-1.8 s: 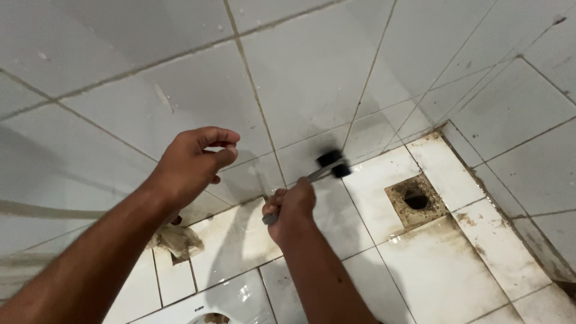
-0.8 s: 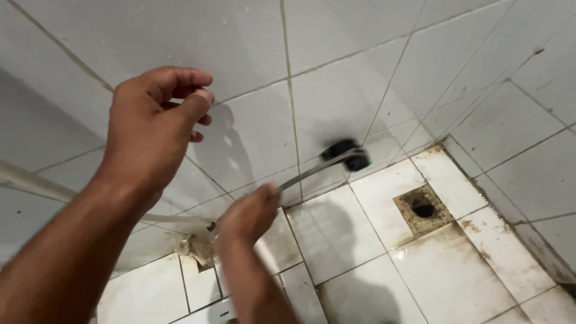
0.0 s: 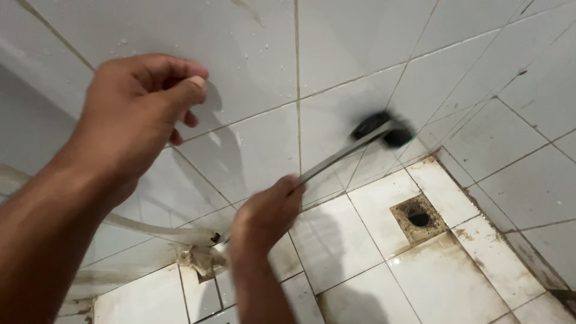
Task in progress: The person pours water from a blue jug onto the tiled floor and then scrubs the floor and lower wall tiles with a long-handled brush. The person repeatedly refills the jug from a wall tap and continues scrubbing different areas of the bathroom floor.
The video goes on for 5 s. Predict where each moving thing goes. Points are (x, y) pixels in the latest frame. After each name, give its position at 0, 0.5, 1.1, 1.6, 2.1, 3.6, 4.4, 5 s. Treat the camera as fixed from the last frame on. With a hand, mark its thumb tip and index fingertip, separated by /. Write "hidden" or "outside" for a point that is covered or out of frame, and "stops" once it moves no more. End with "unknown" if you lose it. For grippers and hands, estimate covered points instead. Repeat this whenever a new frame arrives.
long-handled grey brush with black bristles: (331, 161) (356, 159) (399, 137) (443, 96) (350, 179) (341, 205) (412, 193) (382, 170)
left hand: (200, 88)/(206, 83) (234, 115)/(239, 111) (235, 126)/(238, 127) (248, 138)/(249, 134) (269, 155)/(270, 153) (278, 197)/(279, 190) (286, 203)/(286, 199) (303, 169)/(302, 165)
right hand: (294, 179)/(292, 178) (325, 177)/(308, 182) (371, 143)/(369, 147) (396, 112)/(401, 117) (331, 190)/(320, 189) (327, 217)/(321, 223) (413, 212)/(417, 222) (372, 178)/(364, 185)

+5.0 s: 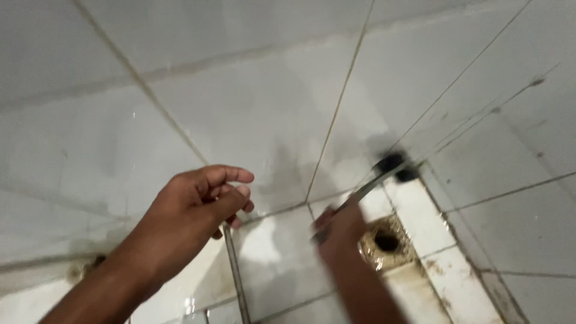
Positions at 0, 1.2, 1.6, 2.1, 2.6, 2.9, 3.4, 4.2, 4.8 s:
long-handled grey brush with black bristles: (367, 189) (460, 119) (521, 61) (458, 104) (550, 49) (468, 90) outside (569, 26) (562, 33)
left hand: (242, 195)/(248, 184) outside outside/(154, 36) outside/(115, 0) outside outside outside outside outside/(120, 59)
right hand: (353, 198)/(342, 205) (416, 133)/(402, 129) (456, 89)/(432, 90) (395, 142)/(362, 148) (485, 64)/(461, 74) (411, 121)/(382, 127) (509, 49)/(493, 62) (495, 49)/(481, 53) (496, 54)/(473, 63)

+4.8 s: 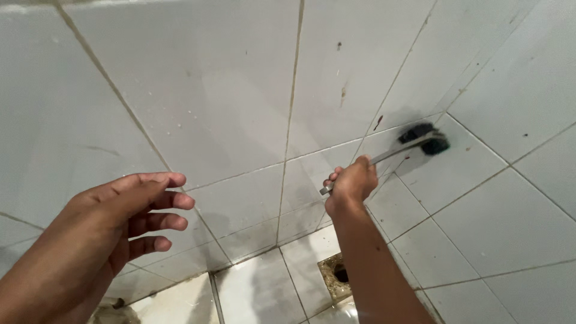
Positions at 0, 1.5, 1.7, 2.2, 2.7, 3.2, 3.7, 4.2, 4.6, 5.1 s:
long-handled grey brush with black bristles: (389, 154) (373, 175) (349, 201) (322, 215) (266, 242) (277, 237) (279, 227) (273, 247) (332, 205) (327, 220)
left hand: (153, 176)/(174, 194) (167, 195)/(187, 203) (166, 198)/(183, 204) (146, 219)/(162, 223) (119, 231)/(139, 233) (110, 259)/(137, 254) (127, 256)/(149, 254) (173, 238)/(190, 241) (207, 228)/(220, 232) (206, 219)/(216, 227)
right hand: (363, 161)/(354, 164) (347, 184)/(336, 183) (326, 202)/(315, 205) (293, 225)/(281, 222) (244, 250)/(230, 250) (259, 235)/(252, 237) (262, 229)/(255, 231) (263, 242)/(252, 249) (318, 202)/(313, 203) (322, 215)/(317, 216)

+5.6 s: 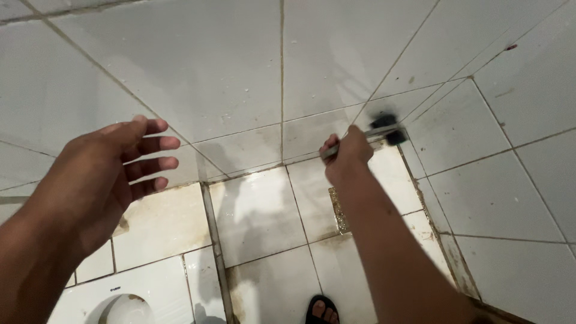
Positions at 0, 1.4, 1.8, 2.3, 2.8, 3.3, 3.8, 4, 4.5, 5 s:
long-handled grey brush with black bristles: (369, 136) (380, 131) (346, 153) (475, 151) (556, 85) outside outside outside outside hidden
left hand: (136, 124)/(163, 137) (180, 146)/(197, 151) (168, 154)/(187, 159) (151, 174)/(179, 177) (122, 162)/(171, 168) (237, 48)/(270, 79) unknown
right hand: (351, 129)/(349, 133) (379, 124)/(369, 124) (346, 150)/(343, 152) (507, 183)/(513, 180) outside outside outside outside unknown

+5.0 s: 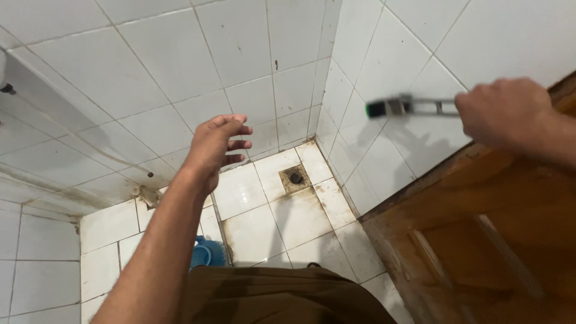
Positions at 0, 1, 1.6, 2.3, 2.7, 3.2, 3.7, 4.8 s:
long-handled grey brush with black bristles: (432, 107) (443, 178) (398, 179) (392, 182) (377, 175) (368, 174) (362, 170) (363, 184)
left hand: (240, 118)/(246, 122) (230, 137)/(235, 141) (232, 153)/(237, 157) (244, 160)/(248, 159) (243, 149)/(246, 151) (246, 141)/(250, 143) (255, 147)/(258, 148) (251, 162)/(254, 164)
right hand: (479, 111)/(487, 115) (477, 176)/(485, 173) (420, 195)/(424, 183) (412, 194)/(418, 190) (401, 181)/(405, 175) (388, 181)/(388, 172) (379, 174)/(375, 165) (374, 183)/(377, 182)

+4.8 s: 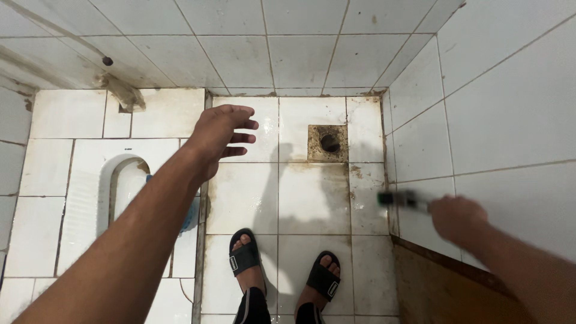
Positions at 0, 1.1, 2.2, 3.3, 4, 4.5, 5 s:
long-handled grey brush with black bristles: (418, 204) (449, 121) (479, 108) (469, 126) (439, 132) (412, 124) (431, 150)
left hand: (246, 112)/(252, 115) (252, 112)/(259, 113) (285, 97)/(292, 95) (255, 99)/(262, 104) (253, 106)/(261, 108) (257, 108)/(264, 111) (258, 106)/(267, 107)
right hand: (439, 214)/(441, 211) (473, 166)/(472, 136) (490, 174)/(505, 148) (472, 188)/(487, 163) (449, 181)/(457, 160) (430, 147)/(430, 139) (453, 194)/(460, 176)

